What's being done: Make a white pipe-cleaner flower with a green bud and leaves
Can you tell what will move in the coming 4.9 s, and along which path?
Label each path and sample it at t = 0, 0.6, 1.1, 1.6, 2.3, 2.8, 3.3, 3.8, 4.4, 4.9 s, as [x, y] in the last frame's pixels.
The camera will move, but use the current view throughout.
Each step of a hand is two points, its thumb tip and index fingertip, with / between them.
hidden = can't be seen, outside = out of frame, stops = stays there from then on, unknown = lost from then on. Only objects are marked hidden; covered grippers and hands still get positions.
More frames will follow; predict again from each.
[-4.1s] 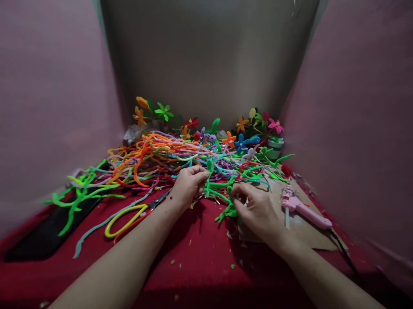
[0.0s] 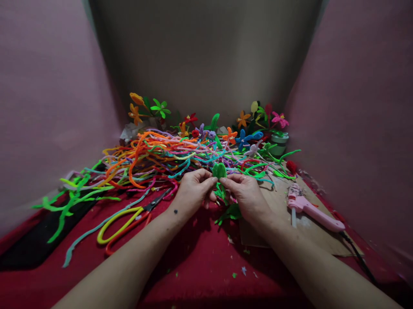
green pipe-cleaner leaf: [219, 173] [219, 172] [220, 173] [220, 175] [218, 181] [219, 181] stops
left hand: [219, 178]/[215, 183] [219, 179]/[214, 183] [221, 180]/[216, 185] [219, 176]/[212, 168] [215, 176]/[218, 177] [214, 177]/[217, 177] [215, 178]/[218, 177] [213, 179]/[217, 178] [215, 182]/[218, 180] [213, 179]/[215, 178]
right hand: [221, 178]/[223, 185] [217, 183]/[222, 190] [218, 181]/[222, 188] [219, 183]/[223, 189] [219, 190]/[222, 196] [217, 192]/[223, 197] [217, 192]/[224, 199] [222, 190]/[220, 193] [220, 191]/[224, 197] [223, 188]/[223, 200]

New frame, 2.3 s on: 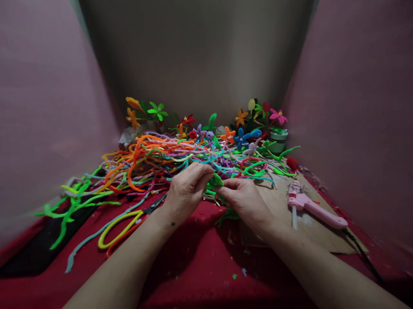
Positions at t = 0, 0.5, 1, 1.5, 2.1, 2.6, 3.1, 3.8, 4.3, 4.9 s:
green pipe-cleaner leaf: [215, 182] [215, 183] [217, 183] [218, 183] [219, 184] [218, 183] [219, 183] [223, 173] [223, 178] [224, 178]
left hand: [212, 177]/[215, 178] [211, 179]/[214, 179] [211, 179]/[215, 178] [210, 181]/[213, 180] [211, 183]/[215, 181] [210, 180]/[212, 179] [212, 182]/[215, 182] [216, 179]/[212, 169] [213, 183]/[219, 177] [214, 186]/[219, 178]
right hand: [217, 191]/[219, 197] [215, 193]/[220, 199] [214, 194]/[221, 200] [219, 191]/[218, 194] [217, 193]/[221, 198] [220, 189]/[221, 201] [222, 190]/[227, 202] [231, 179]/[221, 176] [233, 180]/[221, 174] [235, 178]/[223, 172]

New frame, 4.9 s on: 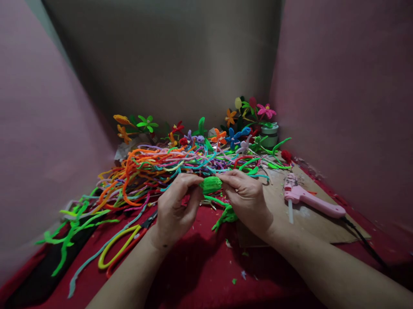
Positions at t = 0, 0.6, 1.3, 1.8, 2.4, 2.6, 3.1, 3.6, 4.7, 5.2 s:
green pipe-cleaner leaf: [212, 184] [213, 176] [208, 180] [211, 176] [220, 167] [222, 167] [221, 168] [211, 178] [212, 186] [214, 183]
left hand: [202, 193]/[205, 185] [204, 181]/[202, 189] [212, 181]/[210, 187] [219, 189]/[214, 187] [208, 179]/[204, 190] [205, 177]/[204, 193] [207, 179]/[203, 189] [211, 183]/[205, 177] [208, 195]/[208, 197] [213, 191]/[208, 184]
right hand: [223, 182]/[211, 177] [228, 176]/[217, 173] [222, 181]/[213, 179] [227, 177]/[216, 178] [219, 176]/[218, 180] [220, 177]/[217, 179] [218, 182]/[220, 184] [211, 185]/[207, 190] [218, 189]/[217, 192] [218, 187]/[218, 189]

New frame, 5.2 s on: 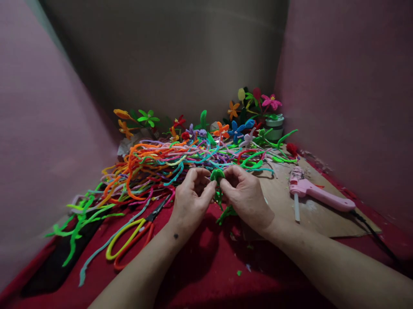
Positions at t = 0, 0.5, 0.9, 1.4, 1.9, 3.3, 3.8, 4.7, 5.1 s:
green pipe-cleaner leaf: [217, 176] [216, 174] [217, 174] [224, 163] [241, 150] [216, 173] [218, 171] [221, 177] [220, 177]
left hand: [216, 184]/[211, 177] [216, 183]/[214, 183] [216, 182]/[215, 182] [214, 178]/[208, 171] [229, 213]/[227, 217] [221, 183]/[218, 188] [222, 184]/[226, 196] [218, 190]/[220, 195] [215, 190]/[221, 194]
right hand: [222, 180]/[222, 182] [216, 182]/[216, 186] [215, 179]/[218, 186] [220, 174]/[221, 178] [233, 162]/[235, 164] [219, 179]/[221, 178] [221, 178]/[227, 179] [229, 172]/[224, 168] [228, 173]/[224, 164]

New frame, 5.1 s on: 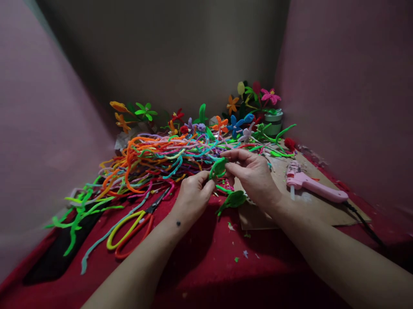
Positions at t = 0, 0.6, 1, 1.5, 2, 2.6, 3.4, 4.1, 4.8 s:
green pipe-cleaner leaf: [218, 169] [216, 167] [215, 167] [217, 165] [218, 170] [218, 170] [221, 168] [212, 164] [211, 165]
pink hot glue gun: [310, 185] [310, 185] [310, 185] [310, 185] [310, 185] [310, 185] [310, 185] [310, 185] [298, 177]
left hand: [213, 182]/[219, 187] [206, 177]/[212, 176] [207, 177]/[211, 178] [215, 174]/[217, 183] [214, 177]/[213, 191] [217, 178]/[213, 192] [226, 178]/[225, 192] [218, 175]/[219, 183] [220, 178]/[215, 188]
right hand: [226, 166]/[222, 156] [226, 163]/[226, 162] [224, 163]/[226, 163] [219, 165]/[224, 164] [221, 167]/[225, 169] [221, 168]/[224, 169] [224, 164]/[228, 166] [291, 170]/[289, 164] [306, 185]/[300, 172]

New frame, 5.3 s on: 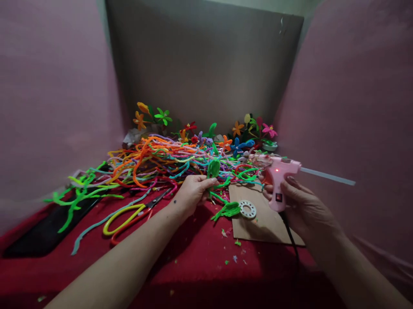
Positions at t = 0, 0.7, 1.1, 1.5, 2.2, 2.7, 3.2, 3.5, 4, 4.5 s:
green pipe-cleaner leaf: [214, 169] [201, 163] stops
pink hot glue gun: [279, 174] [239, 161] [234, 168] stops
left hand: [220, 179]/[216, 187] [207, 171]/[206, 178] [206, 173]/[203, 180] stops
right hand: [280, 182]/[281, 181] [241, 170]/[237, 170] [235, 177]/[230, 179] [235, 178]/[231, 179] [236, 177]/[231, 180] [236, 179]/[231, 182] [236, 178]/[232, 181] [235, 180]/[231, 182] stops

